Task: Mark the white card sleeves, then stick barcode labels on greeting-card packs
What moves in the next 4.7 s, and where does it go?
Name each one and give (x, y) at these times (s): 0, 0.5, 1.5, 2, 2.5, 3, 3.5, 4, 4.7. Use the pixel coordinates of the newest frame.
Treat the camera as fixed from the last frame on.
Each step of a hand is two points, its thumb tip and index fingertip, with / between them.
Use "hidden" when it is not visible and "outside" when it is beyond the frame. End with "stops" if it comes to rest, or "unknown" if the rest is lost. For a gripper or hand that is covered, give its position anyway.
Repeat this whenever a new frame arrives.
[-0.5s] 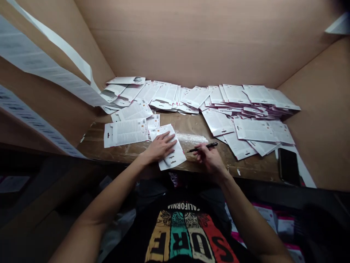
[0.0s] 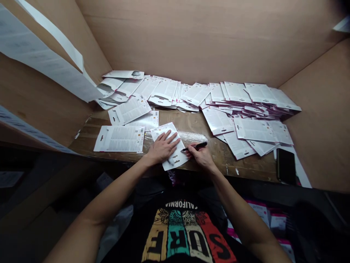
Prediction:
black pen-like tool: (195, 147) (192, 147) (180, 161) hidden hidden hidden (187, 161) (229, 129) (204, 150)
white card sleeve: (170, 146) (168, 146) (165, 153) (168, 147) (171, 150) (170, 149) (170, 157) hidden hidden
white card sleeve: (120, 139) (120, 139) (120, 139) (120, 139) (120, 139) (120, 139) (120, 139) (138, 147) (183, 145)
left hand: (176, 148)/(180, 140) (176, 148)/(180, 140) (168, 166)/(170, 152) (166, 154)/(168, 155) (164, 174)/(169, 162) (165, 170)/(164, 169) (164, 175)/(171, 170) (133, 151)/(133, 144) (181, 147)/(178, 138)
right hand: (186, 146)/(187, 148) (187, 147)/(187, 150) (180, 172)/(177, 159) (173, 175)/(172, 165) (176, 173)/(176, 170) (178, 173)/(177, 172) (176, 167)/(178, 165) (221, 119)/(218, 126) (196, 147)/(196, 150)

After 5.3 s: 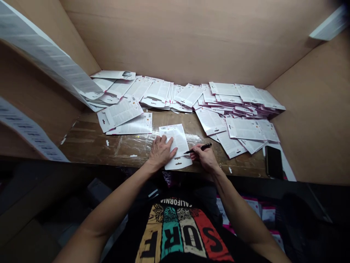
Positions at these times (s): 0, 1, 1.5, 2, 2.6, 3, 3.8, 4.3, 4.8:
black pen-like tool: (199, 148) (185, 160) (185, 154) (191, 153) (199, 151) (199, 150) (198, 148) (194, 145) (187, 170)
white card sleeve: (120, 114) (120, 114) (120, 114) (119, 111) (173, 147) stops
left hand: (176, 149)/(173, 139) (176, 169)/(174, 154) (171, 170)/(176, 161) (137, 131)/(134, 125) (173, 151)/(176, 142) stops
right hand: (191, 146)/(192, 150) (185, 175)/(182, 161) (184, 157)/(186, 154) unknown

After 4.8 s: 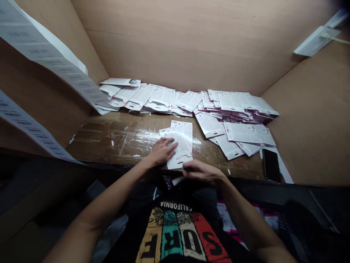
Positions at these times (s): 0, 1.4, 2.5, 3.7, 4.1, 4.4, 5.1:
black pen-like tool: (187, 169) (238, 116) (202, 155) (189, 158) (201, 143) (200, 145) (196, 151)
white card sleeve: (177, 148) (214, 111) hidden hidden hidden hidden hidden
white card sleeve: (184, 129) (186, 143) (182, 148) (179, 148) (183, 141) hidden hidden
left hand: (174, 151)/(178, 144) (174, 146)/(183, 140) (178, 157)/(181, 150) (178, 165)/(180, 158) (173, 167)/(177, 154) (166, 124)/(171, 116) (158, 119)/(166, 116)
right hand: (184, 170)/(185, 171) (233, 111)/(230, 115) (196, 152)/(194, 156) (187, 160)/(189, 156) (195, 142)/(194, 141) unknown

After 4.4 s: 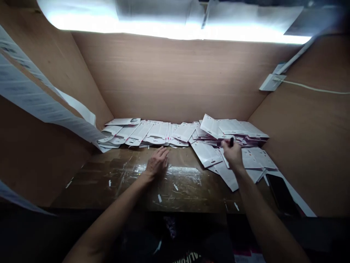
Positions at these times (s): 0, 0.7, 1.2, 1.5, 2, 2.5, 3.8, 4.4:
black pen-like tool: (200, 178) (198, 184) (188, 189) (189, 197) (219, 194) (215, 192) (202, 197) (242, 150)
white card sleeve: hidden (157, 140) (171, 177) (172, 177) (189, 183) (190, 184) (188, 183) (213, 149)
white card sleeve: hidden hidden (121, 176) (111, 179) (111, 173) stops
left hand: (165, 157)/(170, 149) (158, 152)/(165, 148) (155, 192)/(154, 175) (122, 175)/(115, 167) (182, 196)/(182, 183) (189, 195)/(193, 185) (189, 204)/(191, 195) (164, 180)/(168, 168)

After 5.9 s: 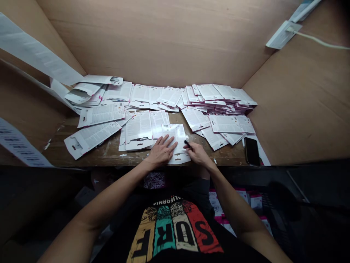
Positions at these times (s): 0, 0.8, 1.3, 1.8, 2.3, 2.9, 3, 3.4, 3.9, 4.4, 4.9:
black pen-like tool: (188, 145) (179, 149) (183, 159) (187, 159) (191, 154) (195, 147) (194, 147) (197, 144) (187, 171) (185, 153) hidden
white card sleeve: (174, 144) (173, 143) (175, 147) (175, 152) hidden hidden hidden hidden hidden hidden hidden
white card sleeve: (139, 127) (139, 127) (139, 127) (139, 127) (141, 131) (173, 146) (173, 147) (174, 147) (173, 148) (171, 149) hidden
left hand: (173, 152)/(178, 144) (172, 152)/(177, 143) (177, 173)/(174, 156) (173, 172)/(180, 164) (146, 142)/(149, 135) (172, 157)/(176, 148) (173, 157)/(176, 148) (173, 157)/(176, 148) (176, 175)/(174, 150) (172, 169)/(177, 160) (144, 144)/(147, 137)
right hand: (186, 150)/(185, 152) (182, 153)/(181, 152) (185, 172)/(184, 161) (186, 161)/(188, 159) unknown

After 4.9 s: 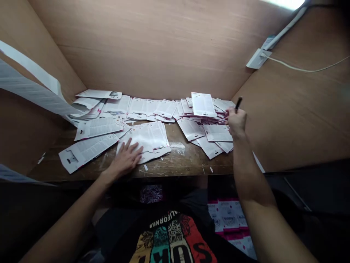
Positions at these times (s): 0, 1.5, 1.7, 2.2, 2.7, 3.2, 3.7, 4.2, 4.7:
black pen-like tool: hidden (171, 160) (178, 167) (176, 162) (236, 107) (190, 158) (185, 157) (181, 172) (176, 168)
white card sleeve: (140, 141) (161, 152) (163, 158) (163, 158) (200, 103) hidden hidden hidden hidden
white card sleeve: hidden (150, 134) (150, 134) (150, 134) (161, 149) (166, 159) (167, 160) (165, 160) (163, 158)
left hand: (141, 154)/(144, 147) (170, 175)/(168, 156) (170, 184)/(168, 162) (163, 179)/(170, 170) (161, 153)/(162, 144) (166, 168)/(170, 159) (166, 168)/(170, 159) (166, 171)/(169, 159) (167, 174)/(167, 169)

